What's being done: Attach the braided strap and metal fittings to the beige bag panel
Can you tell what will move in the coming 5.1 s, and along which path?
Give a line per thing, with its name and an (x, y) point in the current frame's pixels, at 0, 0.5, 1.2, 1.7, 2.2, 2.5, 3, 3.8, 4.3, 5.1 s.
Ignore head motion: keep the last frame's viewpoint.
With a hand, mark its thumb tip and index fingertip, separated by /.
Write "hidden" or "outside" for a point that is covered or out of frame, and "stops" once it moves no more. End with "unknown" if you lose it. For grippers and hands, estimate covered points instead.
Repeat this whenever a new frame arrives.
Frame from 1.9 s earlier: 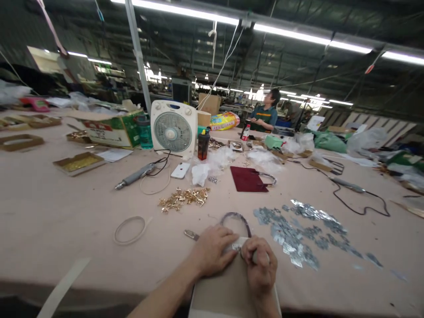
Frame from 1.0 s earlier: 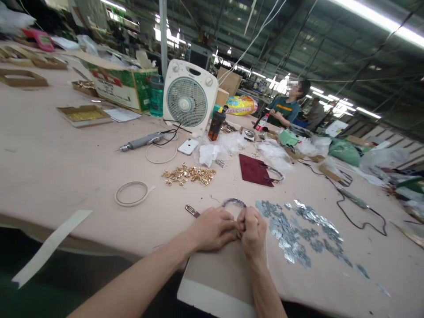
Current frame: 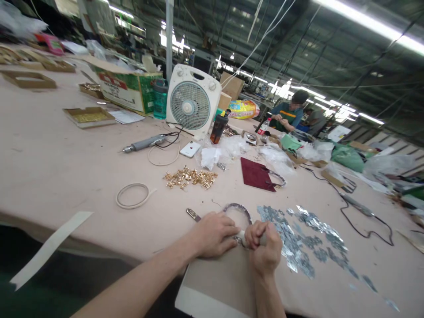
beige bag panel with braided strap: (223, 275) (223, 274) (223, 274) (223, 273) (224, 273) (221, 273) (223, 270) (226, 268) (230, 263) (230, 264)
cloth-wrapped hand tool: (256, 239) (252, 240) (244, 239) (245, 238) (246, 224) (243, 227) (264, 232) (254, 229) (249, 225) (252, 230)
left hand: (238, 245)/(241, 235) (236, 251)/(239, 237) (234, 248)/(233, 241) (237, 252)/(235, 238) (241, 256)/(237, 235) (241, 256)/(235, 239) (234, 239)/(242, 227) (241, 229)/(239, 233) (240, 224)/(237, 229) (240, 224)/(239, 229)
right hand: (269, 221)/(259, 235) (266, 225)/(256, 238) (245, 229)/(237, 242) (259, 221)/(250, 234) (256, 201)/(247, 211) (251, 206)/(243, 218) (280, 215)/(270, 226) (265, 211)/(256, 222) (258, 206)/(249, 217) (262, 211)/(254, 223)

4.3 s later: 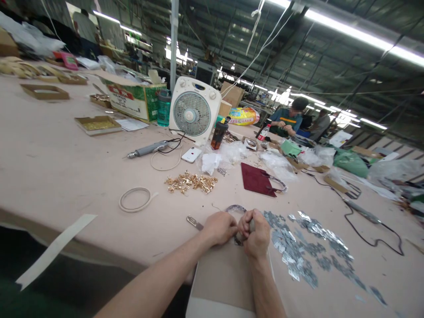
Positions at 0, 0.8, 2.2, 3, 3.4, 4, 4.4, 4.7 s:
beige bag panel with braided strap: (229, 269) (229, 271) (232, 273) (230, 277) (234, 278) (235, 275) (237, 273) (234, 271)
cloth-wrapped hand tool: (247, 230) (250, 234) (263, 246) (262, 259) (243, 251) (225, 252) (221, 234) (224, 240)
left hand: (239, 230)/(236, 235) (239, 229)/(238, 235) (238, 230)/(239, 232) (215, 253)/(221, 230) (213, 239)/(219, 228) (212, 238)/(219, 229) (209, 238)/(217, 240) (210, 238)/(220, 233)
right hand: (256, 211)/(247, 222) (260, 215)/(252, 228) (279, 230)/(270, 245) (284, 245)/(274, 258) (261, 237)/(250, 253) (231, 242)/(221, 254) (221, 219)/(214, 234) (238, 222)/(227, 235)

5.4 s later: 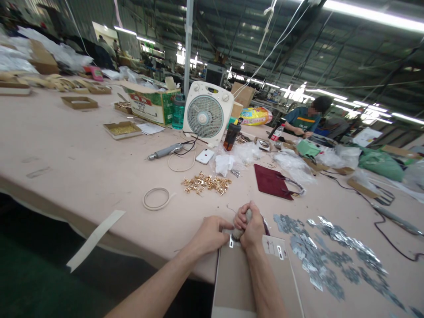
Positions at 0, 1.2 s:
cloth-wrapped hand tool: (243, 223) (249, 239)
right hand: (251, 201)/(244, 212) (249, 224)/(243, 245)

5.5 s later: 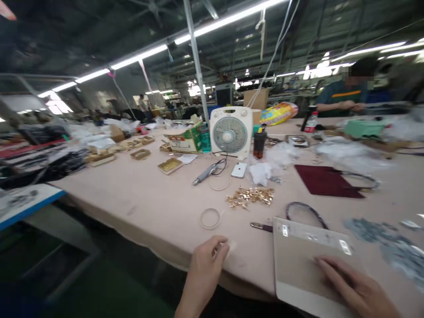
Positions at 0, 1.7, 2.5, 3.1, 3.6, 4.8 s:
strip of cream tape: (227, 247) (292, 266) (294, 270) (304, 274) (299, 275) (290, 269)
left hand: (225, 245)/(229, 242) (298, 256)/(297, 268) (297, 259)/(296, 272) (310, 283)/(310, 267) (304, 284)/(294, 241) (298, 261)/(295, 276)

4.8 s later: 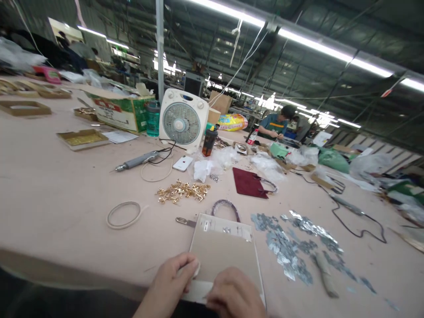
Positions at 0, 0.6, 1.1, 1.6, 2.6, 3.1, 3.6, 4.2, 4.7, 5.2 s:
strip of cream tape: (196, 269) (198, 269) (199, 270) (200, 270) (200, 270) (200, 270) (203, 266) (197, 275) (201, 279) (182, 268)
left hand: (204, 259)/(199, 275) (204, 262)/(202, 276) (205, 262)/(203, 277) (206, 262)/(205, 276) (206, 263)/(204, 277) (207, 262)/(206, 274) (207, 263)/(207, 259) (197, 280)/(205, 251) (201, 279)/(206, 290) (191, 258)/(188, 267)
right hand: (216, 294)/(211, 300) (229, 222)/(230, 229) (227, 223)/(227, 229) (226, 230)/(226, 217) (228, 223)/(228, 229) (227, 227)/(226, 213) (228, 218)/(226, 219) (204, 280)/(199, 270) (207, 280)/(203, 286) unknown

